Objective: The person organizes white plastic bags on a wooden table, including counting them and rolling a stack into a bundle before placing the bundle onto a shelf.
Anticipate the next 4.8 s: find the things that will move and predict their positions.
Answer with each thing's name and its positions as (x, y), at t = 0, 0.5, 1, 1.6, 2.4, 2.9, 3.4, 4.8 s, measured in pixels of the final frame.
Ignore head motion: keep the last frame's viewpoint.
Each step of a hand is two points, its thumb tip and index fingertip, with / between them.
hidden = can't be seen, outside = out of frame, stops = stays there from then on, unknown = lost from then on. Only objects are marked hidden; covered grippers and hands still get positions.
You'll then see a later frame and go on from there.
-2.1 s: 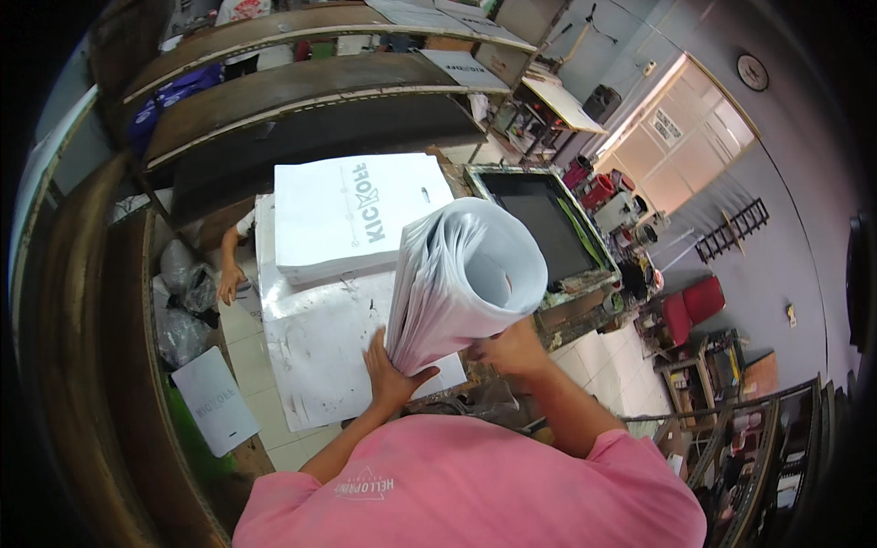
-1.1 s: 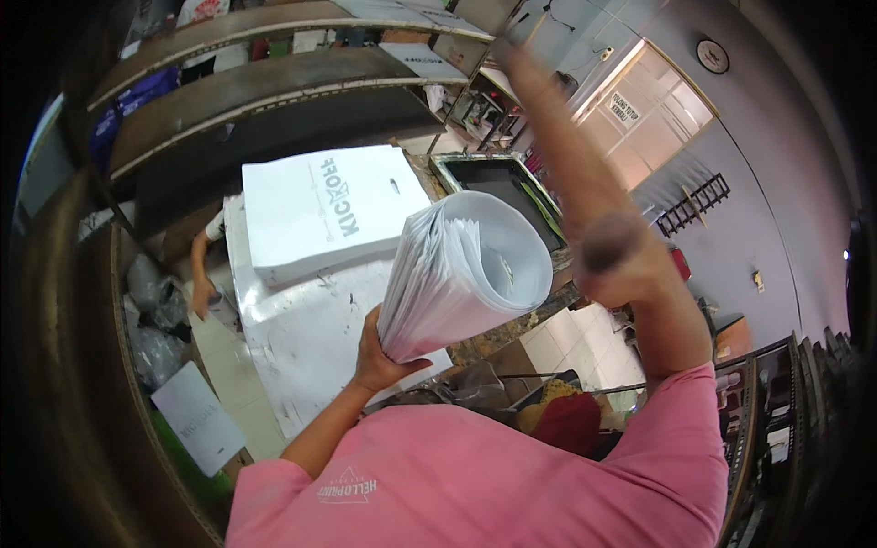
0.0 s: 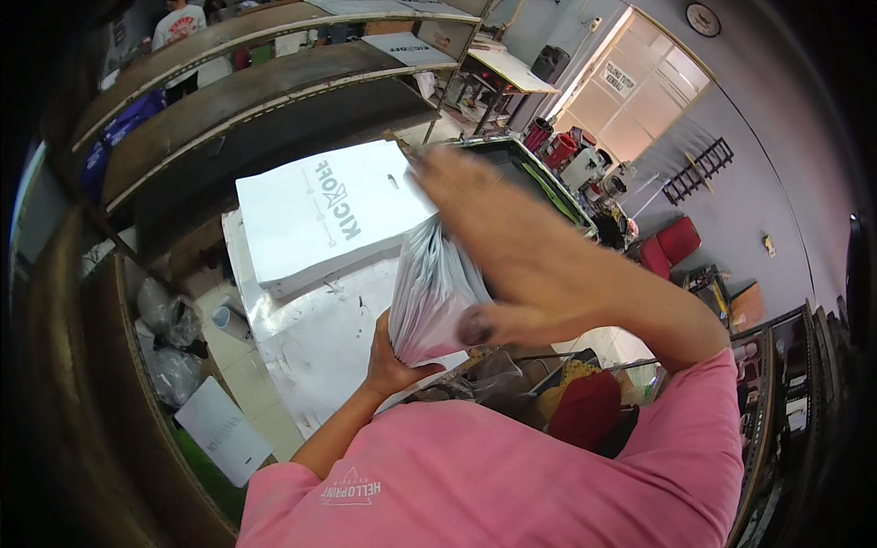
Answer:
stack of white KICKOFF plastic bags: (436, 292) (468, 285) (436, 295) (453, 286) (475, 280) (442, 295) (488, 286) (453, 291)
left hand: (441, 371)/(404, 309) (438, 367)/(399, 307) (441, 370)/(399, 306) (439, 367)/(397, 308) (442, 367)/(397, 305) (443, 368)/(400, 304) (444, 369)/(398, 304) (416, 381)/(394, 321)
right hand: (499, 287)/(441, 153) (483, 300)/(446, 145) (471, 311)/(434, 154) (460, 301)/(448, 144) (450, 304)/(442, 158) (460, 316)/(448, 141) (486, 278)/(463, 132) (468, 335)/(440, 185)

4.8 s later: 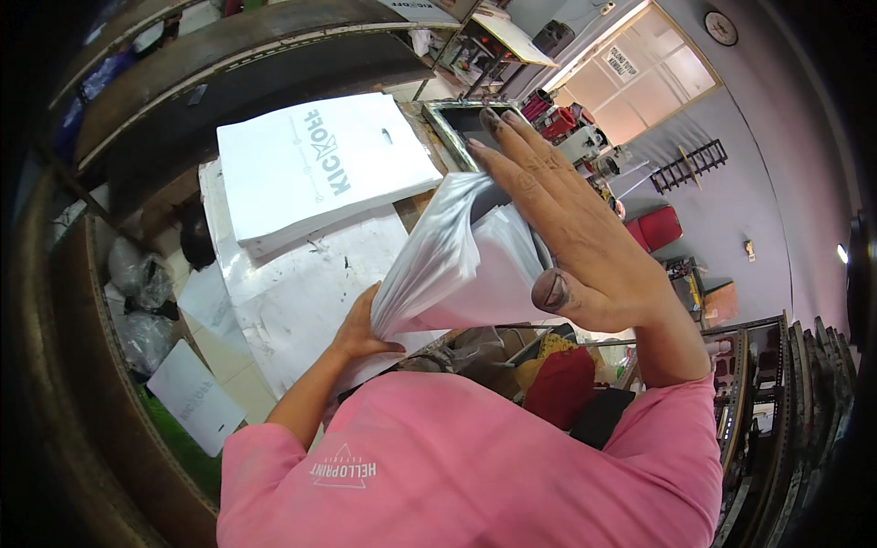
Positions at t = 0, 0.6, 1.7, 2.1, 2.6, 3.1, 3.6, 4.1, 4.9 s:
stack of white KICKOFF plastic bags: (459, 260) (489, 247) (486, 267) (480, 263) (496, 261) (477, 275) (501, 263) (469, 280) (447, 324)
left hand: (402, 350)/(381, 285) (461, 335)/(415, 241) (432, 347)/(399, 276) (451, 341)/(415, 260) (452, 341)/(413, 261) (453, 341)/(410, 260) (457, 340)/(414, 262) (408, 322)/(385, 277) (296, 331)/(289, 315)
right hand: (530, 325)/(487, 144) (564, 313)/(528, 113) (540, 265)/(542, 117) (545, 304)/(530, 129) (541, 269)/(544, 124) (602, 291)/(564, 97) (569, 251)/(559, 201) (561, 252)/(533, 226) (590, 265)/(579, 254)

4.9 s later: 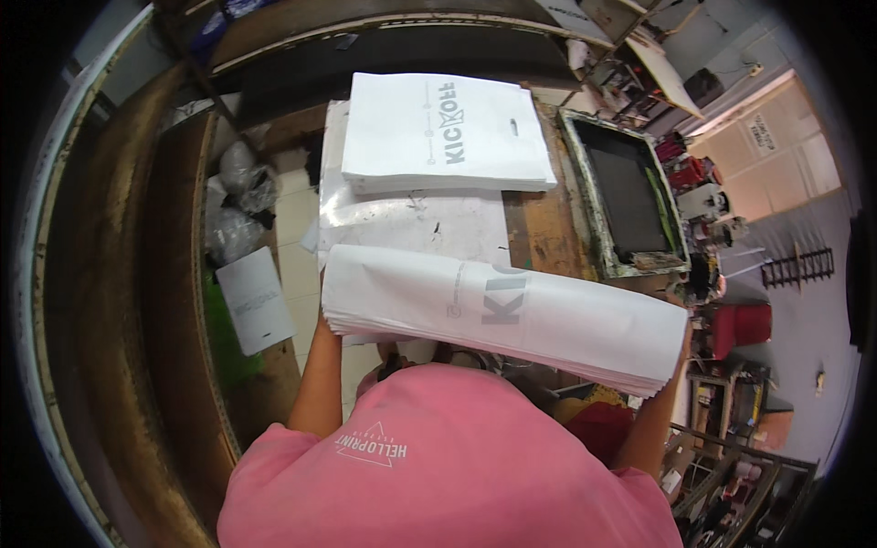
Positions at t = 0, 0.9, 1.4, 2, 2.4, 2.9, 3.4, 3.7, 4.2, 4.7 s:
stack of white KICKOFF plastic bags: (500, 315) (461, 258) (455, 259) (459, 262) (457, 262) (464, 255) (456, 258) (465, 260) (467, 260) (472, 248)
left hand: (361, 270)/(361, 254) (385, 248)/(371, 244) (368, 263)/(370, 268) (384, 340)/(373, 319) (380, 334)/(370, 318) (392, 322)/(351, 312) (371, 287)/(379, 302) (371, 303)/(362, 309) (380, 305)/(366, 298) (396, 311)/(383, 301)
right hand: (662, 312)/(655, 297) (548, 242)/(546, 242) (548, 254)/(544, 253) (551, 258)/(550, 255) (551, 256)/(550, 250) (549, 255)/(551, 251) (551, 258)/(552, 254) (544, 261)/(543, 257) (548, 263)/(550, 259) (556, 260)/(556, 254)

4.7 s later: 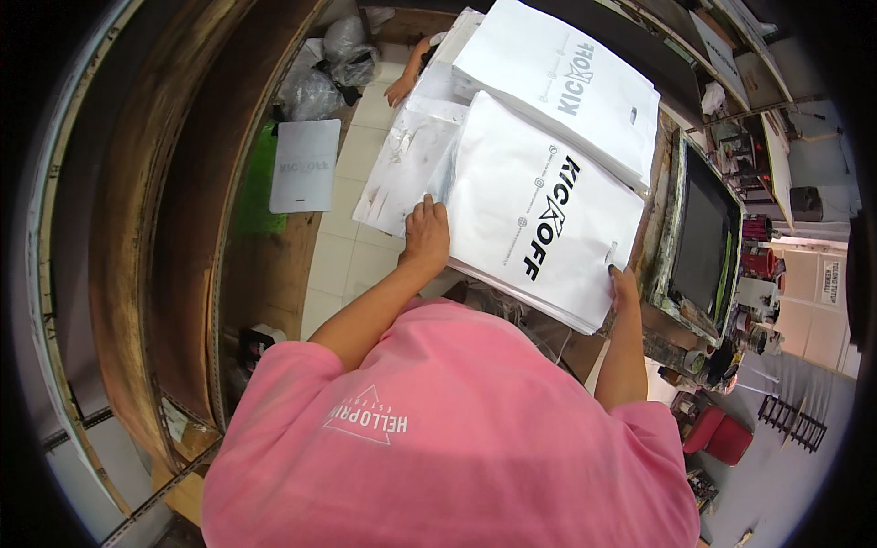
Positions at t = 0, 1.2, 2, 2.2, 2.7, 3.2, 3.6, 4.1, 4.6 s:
stack of white KICKOFF plastic bags: (543, 208) (528, 210) (525, 208) (523, 208) (530, 212) (498, 200) (496, 199) (498, 200) (483, 193)
left hand: (441, 225)/(435, 208) (430, 204)/(420, 197) (429, 207)/(424, 195) (428, 204)/(420, 191) (437, 197)/(418, 176) (437, 195)/(423, 176) (438, 185)/(425, 178) (454, 175)/(450, 169) (459, 182)/(453, 169)
right hand: (610, 267)/(612, 263) (608, 264)/(609, 264) (608, 266)/(608, 262) (606, 266)/(607, 262) (608, 262)/(615, 260) (533, 229)/(541, 219) (529, 258)/(550, 255) (539, 238)/(564, 235) (491, 206)/(528, 195)

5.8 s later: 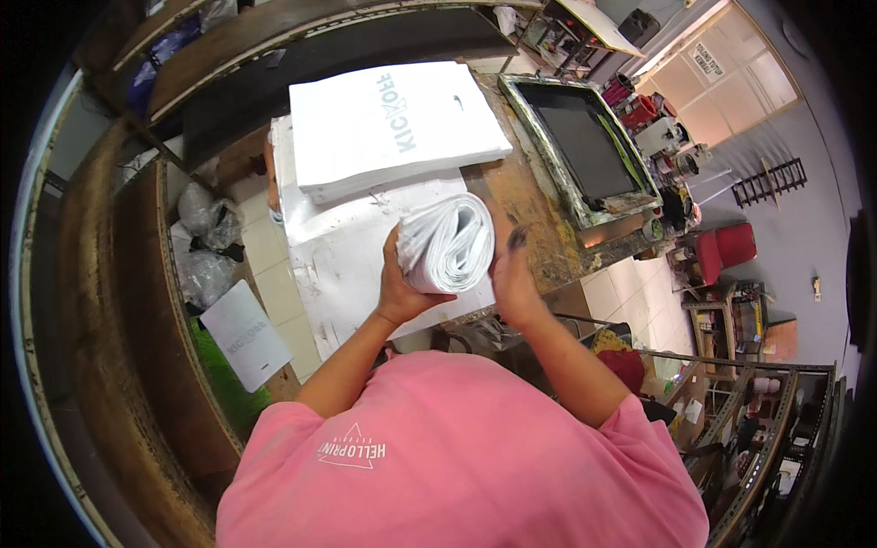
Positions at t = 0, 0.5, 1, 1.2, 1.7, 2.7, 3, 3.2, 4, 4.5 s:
stack of white KICKOFF plastic bags: (447, 245) (415, 229) (446, 233) (453, 246) (416, 237) (466, 254) (423, 246) (453, 254) (470, 261) (416, 263)
left hand: (453, 295)/(406, 225) (442, 300)/(405, 225) (420, 297)/(404, 233) (440, 307)/(399, 236) (442, 304)/(412, 233) (440, 305)/(414, 240) (442, 302)/(422, 233) (442, 304)/(421, 233) (421, 287)/(422, 264) (386, 255)/(383, 256)
right hand: (484, 238)/(470, 202) (385, 234)/(442, 140) (399, 229)/(445, 136) (408, 237)/(464, 128) (404, 262)/(437, 143) (416, 261)/(450, 137) (414, 272)/(430, 153) (417, 275)/(443, 140) (430, 308)/(444, 281) (434, 253)/(441, 245)

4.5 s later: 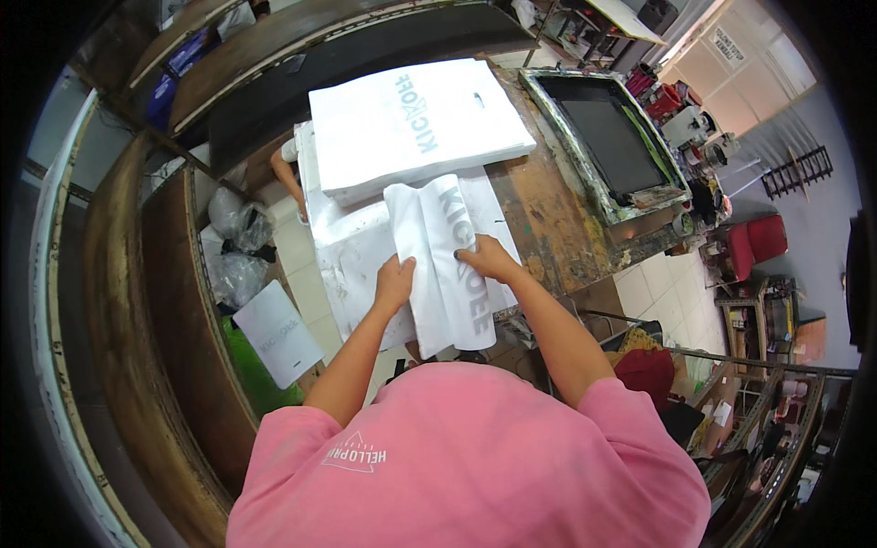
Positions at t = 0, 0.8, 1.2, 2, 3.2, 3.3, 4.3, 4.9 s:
stack of white KICKOFF plastic bags: (441, 263) (484, 232) (426, 265) (212, 516) (221, 544) stops
left hand: (412, 255)/(409, 256) (481, 170)/(469, 164) (379, 229)/(372, 215) outside unknown
right hand: (459, 253)/(467, 245) (533, 222)/(506, 221) (505, 224)/(488, 222) (176, 441)/(170, 434) (222, 439)/(218, 440) (226, 439)/(222, 439) (255, 472)/(249, 460) outside

